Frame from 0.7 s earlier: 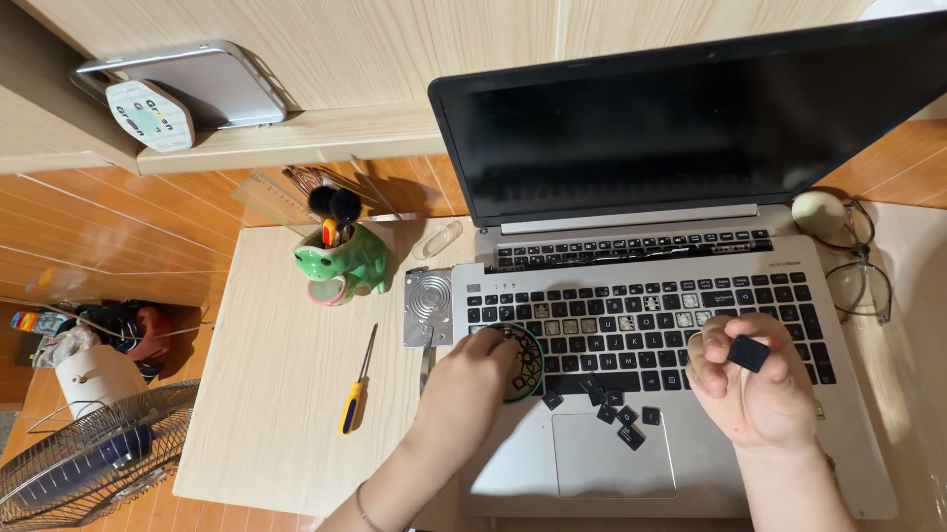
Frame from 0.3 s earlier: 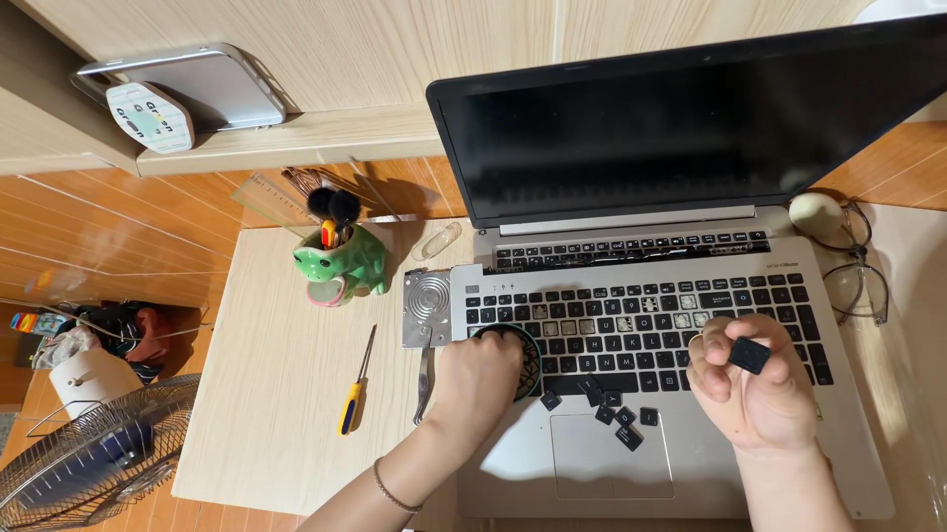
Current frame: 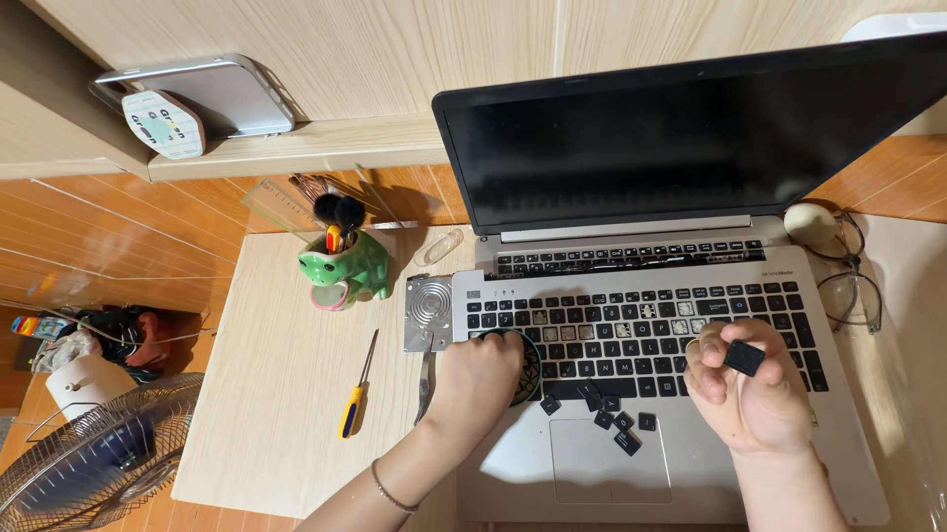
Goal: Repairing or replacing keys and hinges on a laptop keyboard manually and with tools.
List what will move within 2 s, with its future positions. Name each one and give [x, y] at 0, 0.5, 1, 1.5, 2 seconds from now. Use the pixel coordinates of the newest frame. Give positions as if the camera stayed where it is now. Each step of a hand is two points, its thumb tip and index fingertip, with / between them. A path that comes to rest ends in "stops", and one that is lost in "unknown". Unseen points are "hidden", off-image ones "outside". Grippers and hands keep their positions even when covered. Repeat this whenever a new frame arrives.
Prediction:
black square keycap: [743, 358] [730, 355] [685, 415] [682, 431] [685, 446]
small black key hinge clip: hidden hidden [623, 407] [628, 405] [667, 449]
left hand: [496, 360]/[500, 360] [504, 369]/[506, 357] [610, 421]/[598, 410] [617, 412]/[615, 407] [640, 451]/[638, 442]
right hand: [779, 377]/[734, 344] [764, 372]/[720, 340] [713, 429]/[683, 384] [700, 447]/[683, 404] [701, 468]/[688, 419]

